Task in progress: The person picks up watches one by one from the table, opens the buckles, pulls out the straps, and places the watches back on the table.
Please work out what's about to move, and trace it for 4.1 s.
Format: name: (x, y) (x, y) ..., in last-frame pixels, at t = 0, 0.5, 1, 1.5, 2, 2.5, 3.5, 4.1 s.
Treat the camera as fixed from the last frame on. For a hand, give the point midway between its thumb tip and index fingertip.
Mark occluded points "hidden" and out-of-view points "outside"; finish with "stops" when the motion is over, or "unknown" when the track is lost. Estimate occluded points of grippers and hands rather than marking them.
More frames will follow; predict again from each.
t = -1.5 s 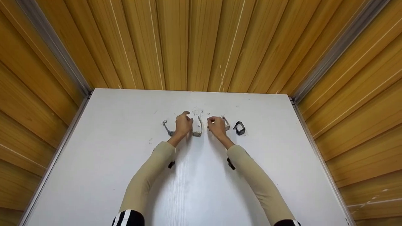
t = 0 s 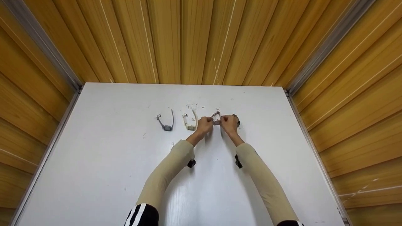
pink-strap watch: (217, 119) (215, 122) (213, 118) (207, 122) (199, 130) (197, 132) stops
left hand: (216, 123) (215, 125) (214, 121) (208, 125) (201, 131) (198, 132) (201, 129) (202, 132)
right hand: (224, 120) (222, 122) (219, 118) (214, 118) (207, 126) (205, 129) stops

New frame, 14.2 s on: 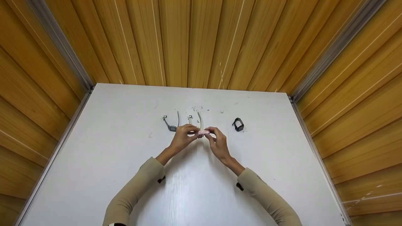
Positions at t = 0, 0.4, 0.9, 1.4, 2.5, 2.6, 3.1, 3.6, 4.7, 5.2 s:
right hand: (209, 134) (209, 133) (208, 134) (211, 133) (211, 131) (211, 130) (214, 127) (216, 125) (210, 127) (207, 127)

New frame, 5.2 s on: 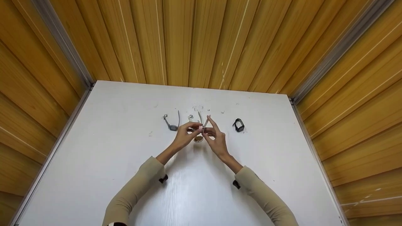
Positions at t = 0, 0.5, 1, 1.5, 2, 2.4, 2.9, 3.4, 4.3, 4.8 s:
right hand: (208, 128) (208, 132) stops

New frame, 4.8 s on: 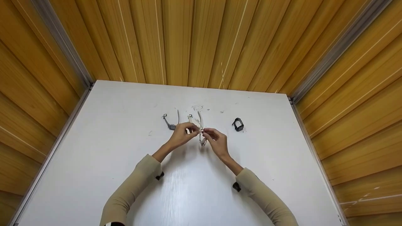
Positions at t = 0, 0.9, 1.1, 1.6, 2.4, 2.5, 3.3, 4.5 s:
pink-strap watch: (203, 139) (202, 140) (201, 139) (201, 139) (205, 137) (205, 137) (212, 134) (213, 127)
left hand: (202, 134) (205, 133) (204, 131) (203, 130) (200, 126) (200, 125) (206, 123) (210, 120)
right hand: (207, 134) (207, 134) (207, 136) (206, 135) (211, 134) (212, 133) (221, 129) (222, 123)

